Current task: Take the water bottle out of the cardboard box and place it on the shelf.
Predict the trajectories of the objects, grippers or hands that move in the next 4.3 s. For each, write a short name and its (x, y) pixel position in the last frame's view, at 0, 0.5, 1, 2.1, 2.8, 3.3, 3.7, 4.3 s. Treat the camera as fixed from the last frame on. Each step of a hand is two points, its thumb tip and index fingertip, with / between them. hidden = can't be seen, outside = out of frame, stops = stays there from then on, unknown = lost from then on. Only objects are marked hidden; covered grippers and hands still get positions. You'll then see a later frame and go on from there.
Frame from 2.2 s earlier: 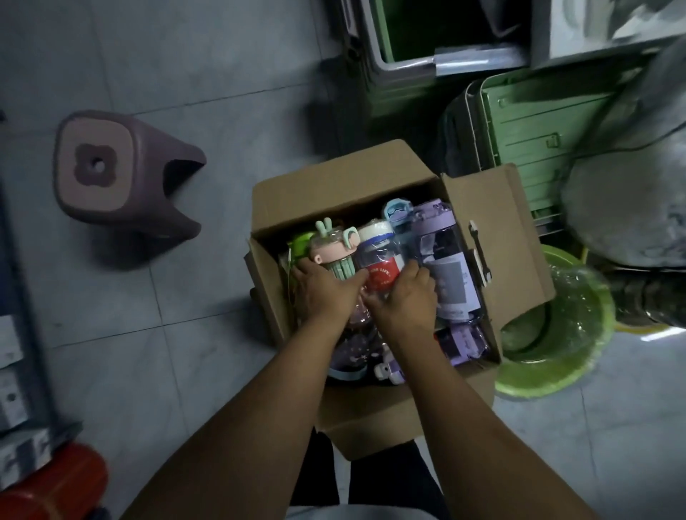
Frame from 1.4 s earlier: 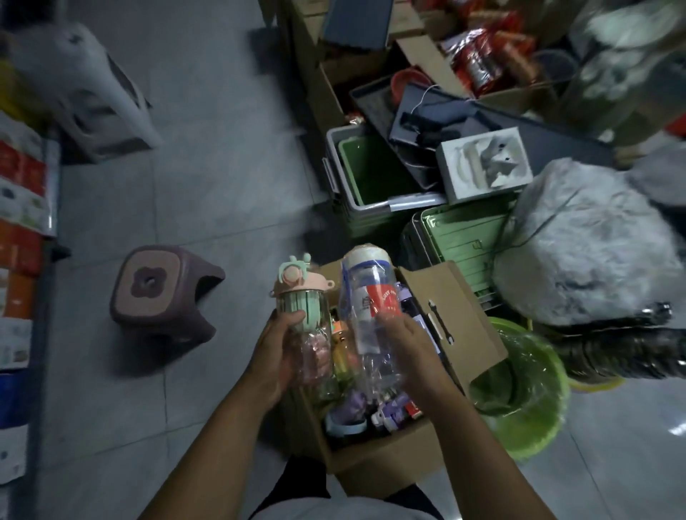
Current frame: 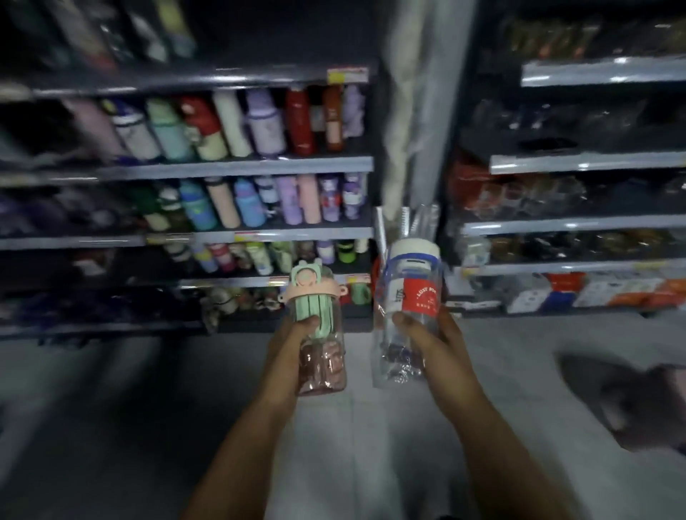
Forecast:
clear bottle with pink lid and mint insert: (316, 330) (179, 181) (111, 35) (126, 21) (127, 21) (123, 22) (123, 22) hidden
clear bottle with white lid and red label: (408, 311) (236, 151) (176, 31) (167, 21) (164, 19) (163, 19) (163, 19) hidden
left hand: (323, 329)/(325, 333) (185, 173)/(185, 174) (113, 25)/(104, 15) (149, 25)/(107, 0) (150, 33)/(105, 5) (133, 41)/(112, 27) (164, 92)/(164, 77) (251, 288)/(273, 282)
right hand: (396, 322)/(404, 303) (227, 157)/(242, 150) (166, 42)/(180, 37) (160, 42)/(176, 20) (161, 43)/(171, 19) (163, 47)/(180, 21) (183, 93)/(190, 73) (278, 314)/(309, 319)

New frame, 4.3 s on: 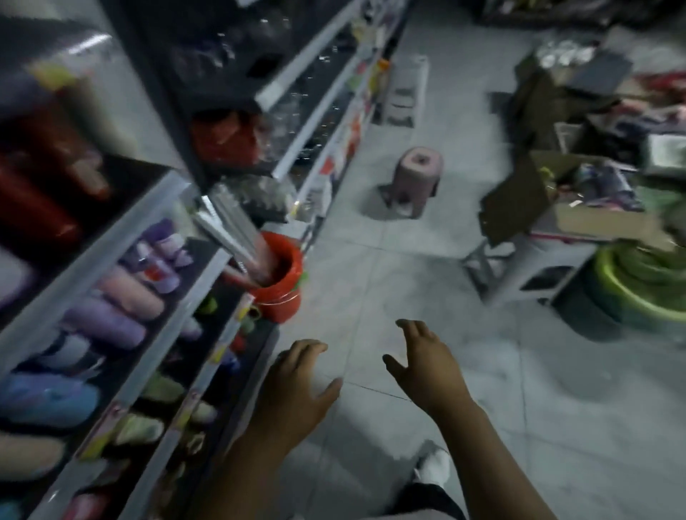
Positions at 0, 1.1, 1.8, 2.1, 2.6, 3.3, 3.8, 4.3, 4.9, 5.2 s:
clear bottle with blue lid and loop handle: hidden hidden (581, 193) (581, 193) (586, 173) (618, 93) (625, 66) (645, 47) (631, 128) (524, 117)
purple bottle with strap and white-red label: hidden (602, 202) (602, 202) (602, 202) (602, 201) (657, 99) (658, 67) (623, 55) (560, 101) (450, 97)
left hand: (339, 378)/(326, 352) (613, 158)/(607, 144) (609, 161)/(598, 158) (582, 199)/(579, 192) (590, 183)/(578, 172) (621, 92)/(602, 115) (625, 71)/(613, 88) (656, 55)/(599, 86) (619, 139)/(547, 171) (522, 139)/(435, 178)
right hand: (383, 352)/(398, 318) (650, 180)/(665, 173) (627, 176)/(621, 174) (602, 205)/(594, 203) (608, 200)/(602, 199) (656, 95)/(642, 110) (652, 71)/(638, 81) (614, 67)/(603, 78) (587, 105)/(495, 133) (453, 128)/(402, 125)

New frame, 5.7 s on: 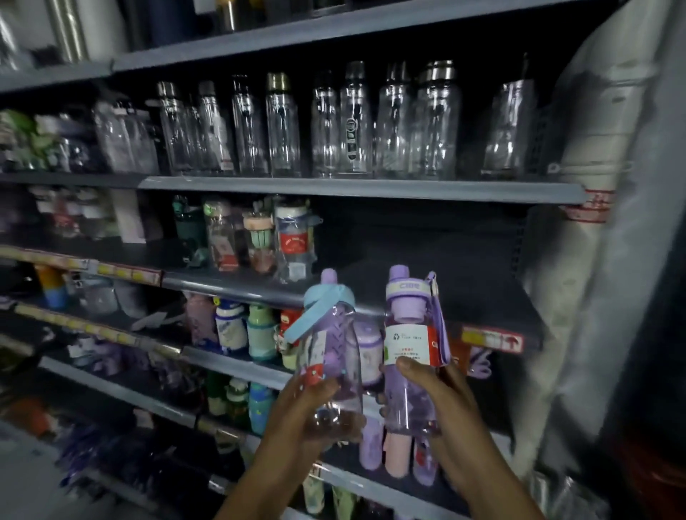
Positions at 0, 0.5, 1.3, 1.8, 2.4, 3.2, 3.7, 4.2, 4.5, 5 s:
clear bottle with blue lid and loop handle: (330, 356) (333, 256) (343, 233) (339, 234) stops
purple bottle with strap and white-red label: (411, 352) (377, 253) (370, 239) stops
left hand: (352, 395)/(342, 379) (344, 259)/(348, 263) (355, 260)/(335, 239) (350, 263)/(335, 239) (348, 263)/(331, 241) (358, 300)/(362, 281) outside outside unknown
right hand: (402, 371)/(404, 344) (369, 254)/(372, 254) (359, 254)/(376, 238) (356, 250)/(375, 235) (361, 255)/(379, 238) (379, 298)/(387, 273) outside unknown

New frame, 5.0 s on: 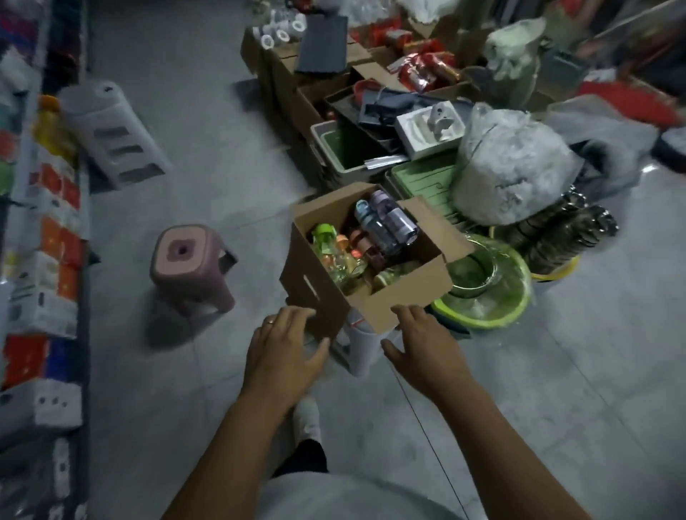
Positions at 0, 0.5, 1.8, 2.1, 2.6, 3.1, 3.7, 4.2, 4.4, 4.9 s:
green alien-print bottle: (329, 253) (329, 253) (335, 221) (328, 206) (296, 296) outside hidden hidden hidden hidden
lavender bottle with grey sleeve: (393, 218) (393, 218) (388, 196) (389, 178) (342, 239) outside hidden hidden hidden hidden
left hand: (324, 341)/(312, 314) (359, 204)/(350, 191) (344, 196)/(335, 203) (337, 182)/(329, 187) (316, 269)/(290, 274) outside unknown
right hand: (381, 338)/(392, 307) (392, 216)/(402, 204) (374, 192)/(393, 194) (376, 174)/(390, 174) (336, 249)/(336, 236) outside unknown

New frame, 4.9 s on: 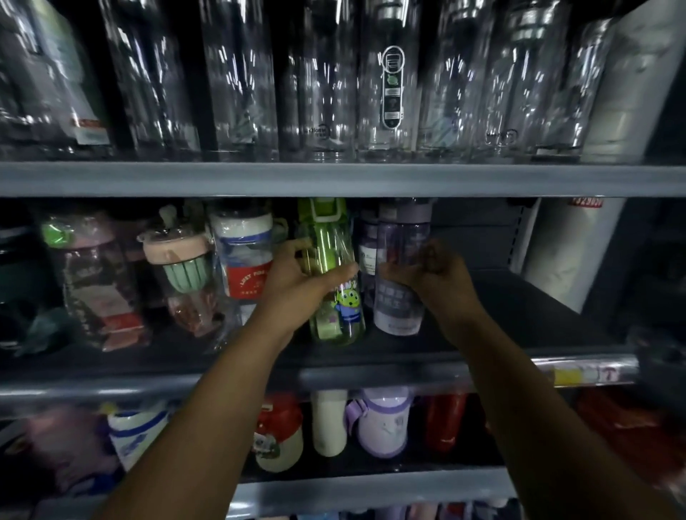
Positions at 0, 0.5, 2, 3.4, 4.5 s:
clear bottle with blue lid and loop handle: (351, 262) (351, 262) (351, 262) (351, 262) (322, 257)
green alien-print bottle: (330, 272) (334, 271) (336, 265) (397, 266) (399, 267)
lavender bottle with grey sleeve: (402, 268) (400, 271) (399, 270) (451, 268) (452, 270)
left hand: (355, 268)/(318, 240) (363, 277)/(317, 240) (365, 279)/(317, 239) (395, 326)/(385, 279) (354, 271)/(309, 251)
right hand: (384, 274)/(389, 258) (378, 281)/(400, 253) (376, 292)/(399, 254) (428, 296)/(457, 262) (430, 296)/(457, 257)

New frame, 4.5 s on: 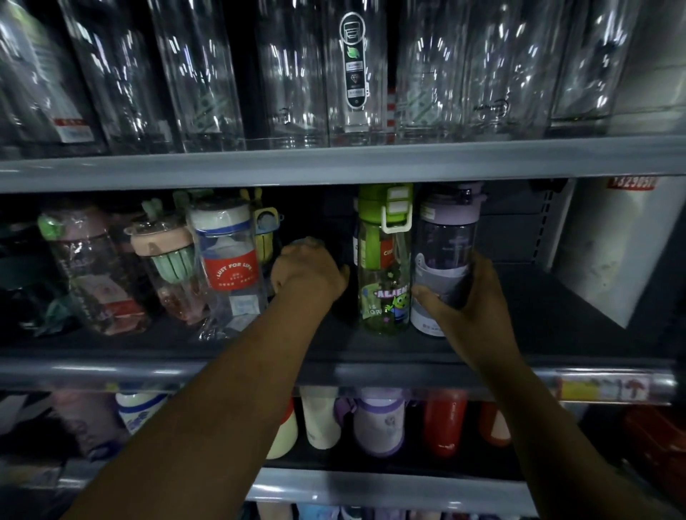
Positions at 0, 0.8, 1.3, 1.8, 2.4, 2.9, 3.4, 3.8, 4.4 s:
clear bottle with blue lid and loop handle: (305, 249) (319, 238) (326, 239) (324, 240) (323, 241) (321, 245) (321, 245) hidden hidden
green alien-print bottle: (384, 259) (384, 259) (384, 259) (384, 259) (384, 259) (384, 259) (327, 261) (310, 261) (310, 260)
lavender bottle with grey sleeve: (444, 264) (444, 264) (444, 264) (444, 264) (444, 264) (441, 264) (403, 267) (393, 265) (384, 262)
left hand: (344, 263)/(301, 242) (355, 250)/(317, 255) (348, 283)/(309, 254) (353, 288)/(307, 255) (349, 282)/(306, 259) (406, 310)/(380, 274) (353, 306)/(319, 269) (332, 301)/(299, 268) (325, 321)/(294, 295)
right hand: (415, 292)/(452, 249) (417, 291)/(453, 250) (417, 290)/(453, 252) (415, 291)/(452, 252) (416, 291)/(451, 250) (412, 294)/(447, 250) (379, 298)/(410, 253) (376, 310)/(400, 265) (389, 320)/(414, 275)

